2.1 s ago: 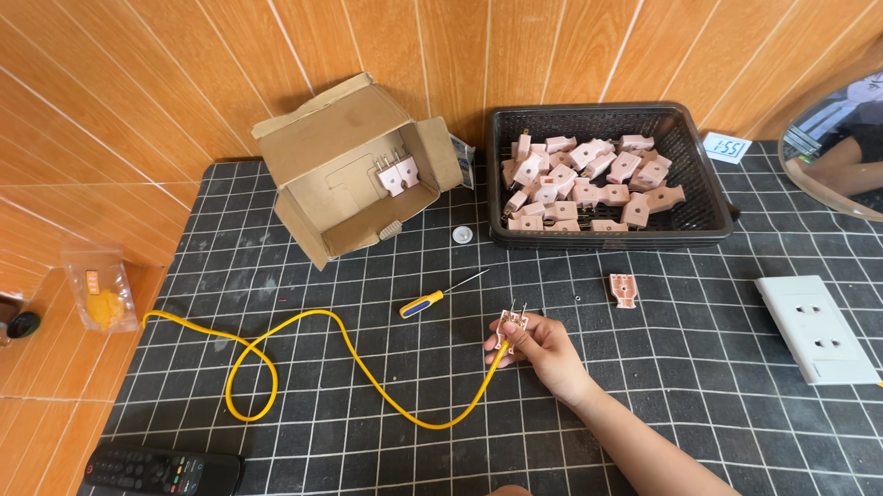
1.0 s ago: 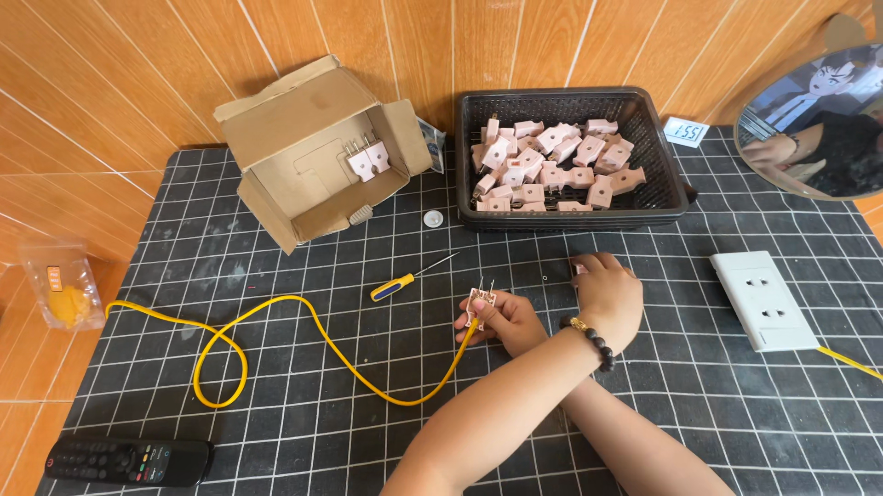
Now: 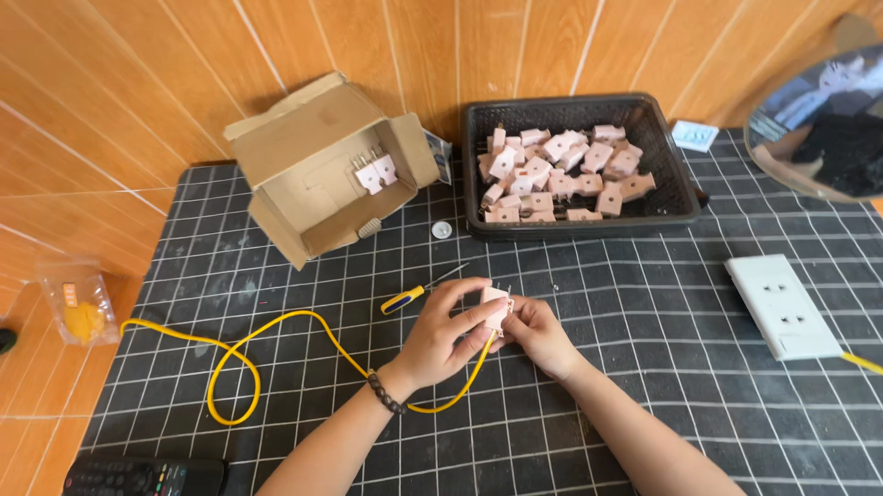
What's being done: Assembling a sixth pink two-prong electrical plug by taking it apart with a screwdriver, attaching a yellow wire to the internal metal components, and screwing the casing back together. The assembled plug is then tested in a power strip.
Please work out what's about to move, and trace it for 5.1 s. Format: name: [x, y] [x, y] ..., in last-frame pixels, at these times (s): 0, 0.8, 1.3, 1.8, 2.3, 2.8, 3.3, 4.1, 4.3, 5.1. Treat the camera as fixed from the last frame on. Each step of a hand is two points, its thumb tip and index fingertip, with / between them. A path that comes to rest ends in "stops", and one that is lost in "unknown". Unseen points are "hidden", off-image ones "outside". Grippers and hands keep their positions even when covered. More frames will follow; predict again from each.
pink plug body with prongs: [498, 311] [497, 315] [498, 315] [501, 314] [495, 320] [472, 305] [488, 315] [489, 314] [486, 312] [493, 312]
pink plug cover: [493, 304] [496, 308] [497, 309] [500, 311] [494, 321] [467, 304] [484, 313] [485, 312] [483, 310] [491, 313]
left hand: [487, 328]/[504, 302] [490, 329]/[506, 309] [489, 329]/[507, 308] [490, 335]/[507, 303] [492, 321]/[494, 309] [466, 295]/[473, 293] [482, 304]/[490, 302] [481, 299]/[490, 297] [479, 298]/[487, 295] [488, 307]/[493, 302]
right hand: [491, 306]/[485, 319] [490, 312]/[482, 322] [502, 317]/[481, 310] [483, 318]/[483, 321] [486, 338]/[489, 323] [572, 285]/[567, 278] [554, 286]/[557, 285] [503, 310]/[492, 310] [504, 313]/[492, 310] [483, 327]/[480, 310]

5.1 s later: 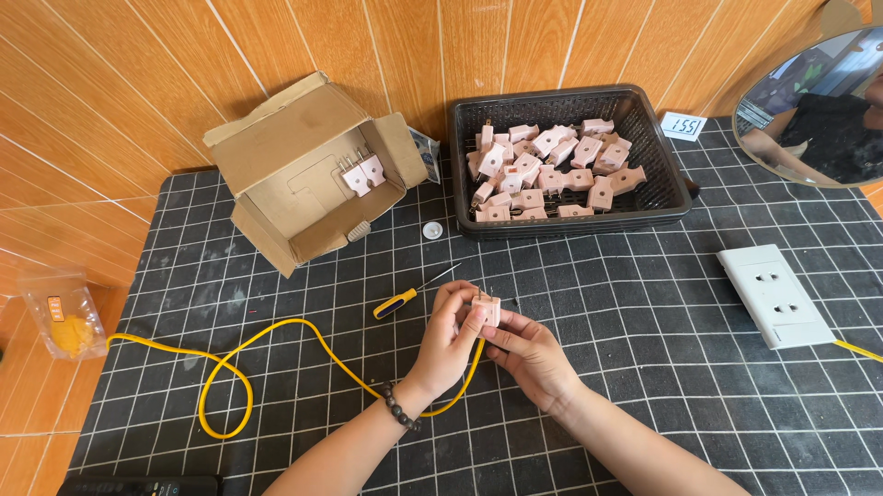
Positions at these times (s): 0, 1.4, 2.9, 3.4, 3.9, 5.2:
pink plug body with prongs: [487, 311] [454, 367] [491, 301] [492, 307] [488, 310] [504, 292]
pink plug cover: [484, 314] [454, 369] [491, 302] [493, 310] [488, 313] [504, 295]
small metal screw: [515, 302] hidden [468, 295] [488, 316] [485, 318] [504, 299]
left hand: [482, 307]/[487, 301] [507, 341]/[520, 314] [463, 298]/[461, 288] [481, 327]/[478, 318] [482, 322]/[468, 295] [489, 330]/[504, 308]
right hand: [477, 328]/[474, 310] [457, 387]/[442, 377] [487, 312]/[482, 302] [490, 325]/[489, 314] [481, 329]/[486, 316] [496, 306]/[502, 297]

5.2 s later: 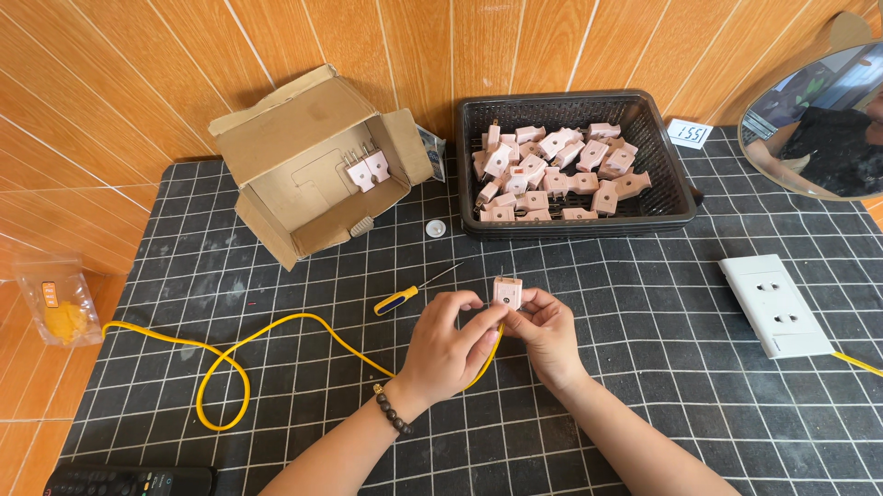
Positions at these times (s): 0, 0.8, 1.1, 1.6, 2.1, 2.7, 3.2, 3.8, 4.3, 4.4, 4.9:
pink plug body with prongs: [506, 293] [535, 272] [552, 263] [549, 267] [546, 270] stops
pink plug cover: [506, 296] [535, 274] [552, 265] [548, 269] [544, 273] stops
yellow wire: [301, 316] [307, 311] [316, 307] stops
yellow-handled screwdriver: [406, 295] [420, 287] [426, 288] [467, 310] [468, 318] [469, 320] [469, 314] [470, 308] [472, 307] [472, 310] [470, 302]
small metal screw: [506, 300] [535, 278] [550, 268] [545, 272] [542, 276] [539, 279] hidden hidden hidden hidden hidden
left hand: [491, 331]/[507, 309] [411, 311]/[417, 271] [418, 280]/[423, 273] [467, 318]/[474, 298] [468, 320]/[471, 310] [468, 317]/[476, 310] [470, 313]/[472, 306] [459, 307]/[464, 292] [465, 313]/[476, 292] [461, 312]/[465, 286] [462, 308]/[470, 283]
right hand: [498, 307]/[504, 298] [525, 283]/[527, 279] [542, 274]/[542, 270] [538, 278]/[545, 276] [533, 281]/[548, 280] [529, 283]/[549, 281] stops

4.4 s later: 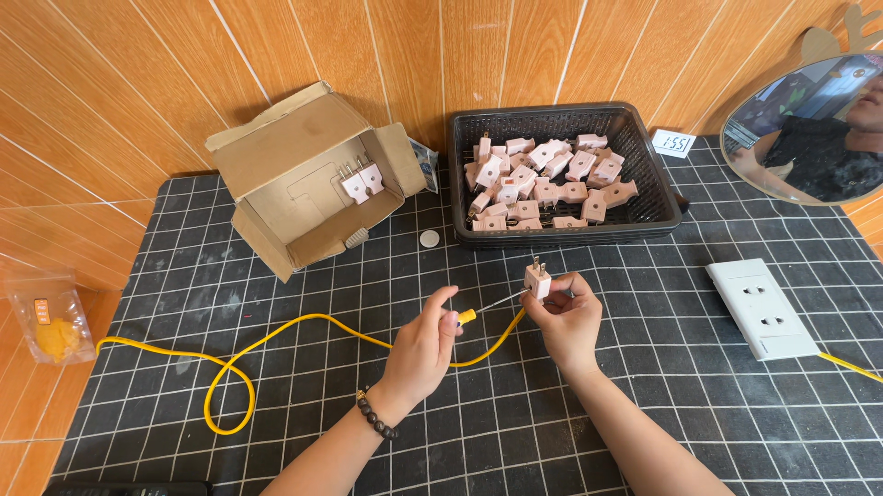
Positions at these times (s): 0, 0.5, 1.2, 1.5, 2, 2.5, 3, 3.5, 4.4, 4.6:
left hand: [454, 320]/[458, 294] [456, 316]/[463, 291] [457, 321]/[461, 301] [462, 325]/[468, 310] [462, 325]/[457, 294] [457, 324]/[459, 296] [460, 315]/[478, 315] [474, 338]/[472, 312] [471, 331]/[476, 324] [472, 334]/[475, 324]
right hand: [522, 294]/[542, 291] [520, 294]/[540, 291] [521, 297]/[541, 293] [520, 297]/[541, 293] [521, 297]/[541, 294] [522, 298]/[541, 295] [537, 292]/[554, 290] [533, 288]/[533, 274] [527, 295]/[538, 286] [526, 294]/[538, 288]

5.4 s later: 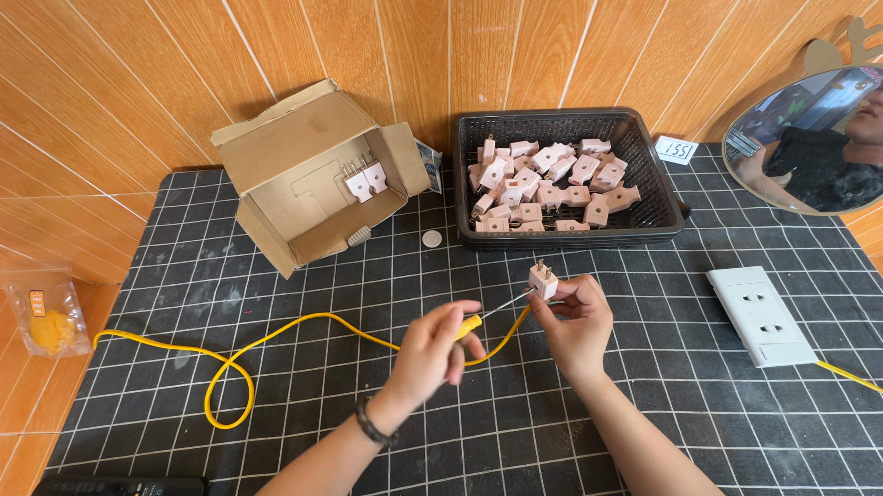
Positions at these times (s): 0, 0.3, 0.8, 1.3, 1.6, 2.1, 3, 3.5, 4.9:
pink plug body with prongs: [542, 282] [535, 286] [531, 287] [521, 292] [515, 294] [516, 300] [523, 297] [527, 296] [540, 294]
pink plug cover: [538, 284] [531, 288] [527, 290] [517, 295] [511, 297] [512, 303] [523, 298] [527, 298] [540, 297]
yellow wire: [320, 314] [320, 315] [321, 316] [318, 315] [318, 317] [322, 319] [315, 321] [310, 315] [293, 286]
yellow-handled screwdriver: [470, 324] [486, 326] [476, 331] [483, 332] [487, 321] [471, 357] [439, 295] [409, 305] [409, 305]
left hand: [460, 317]/[482, 311] [481, 336]/[498, 327] [481, 336]/[490, 321] [478, 341]/[496, 325] [460, 347]/[482, 317] [484, 342]/[510, 323] [433, 311]/[455, 295] [542, 434]/[558, 430] [466, 309]/[501, 323]
right hand: [531, 295]/[546, 291] [525, 300]/[544, 293] [527, 299]/[538, 300] [519, 306]/[530, 305] [513, 310]/[524, 310] [512, 309]/[520, 304] [516, 307]/[517, 289] [534, 294]/[515, 275] [547, 310]/[534, 277]

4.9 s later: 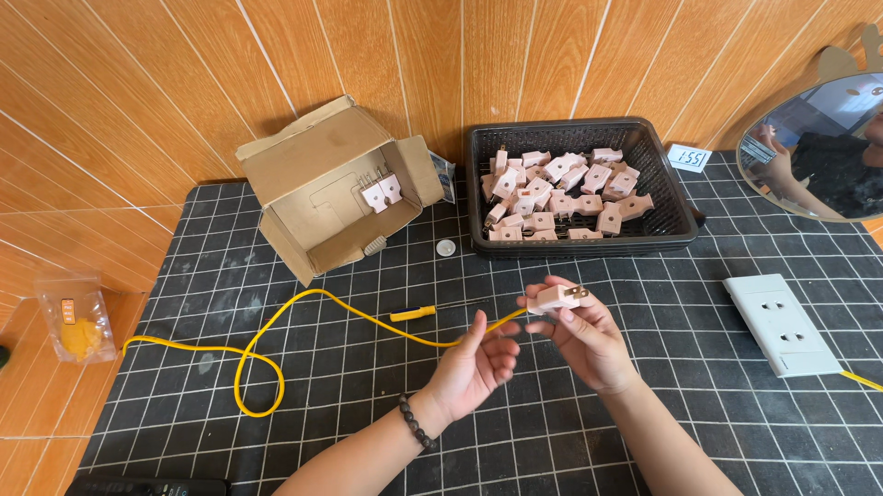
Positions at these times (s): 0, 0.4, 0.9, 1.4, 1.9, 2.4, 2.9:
pink plug body with prongs: [555, 299] [556, 357] [522, 338] [521, 338] [517, 328] [511, 335] [512, 326]
pink plug cover: [555, 302] [557, 358] [522, 341] [521, 338] [517, 328] [511, 335] hidden
yellow wire: [315, 291] [288, 285] [303, 345] [347, 401] [339, 396] [338, 410] [334, 376]
white power strip: [781, 325] [781, 325] [781, 325] [781, 325] [772, 315] [541, 343] [537, 339]
left hand: [481, 314]/[515, 329] [483, 319]/[492, 326] [499, 328]/[503, 328] [522, 349]/[524, 324] [508, 334]/[512, 314] [507, 346]/[511, 318] [514, 339]/[518, 312]
right hand: [562, 315]/[548, 282] [592, 354]/[576, 357] [504, 354]/[500, 317] [521, 362]/[518, 286] [735, 330]/[818, 327] [546, 381]/[529, 307] [532, 382]/[520, 307]

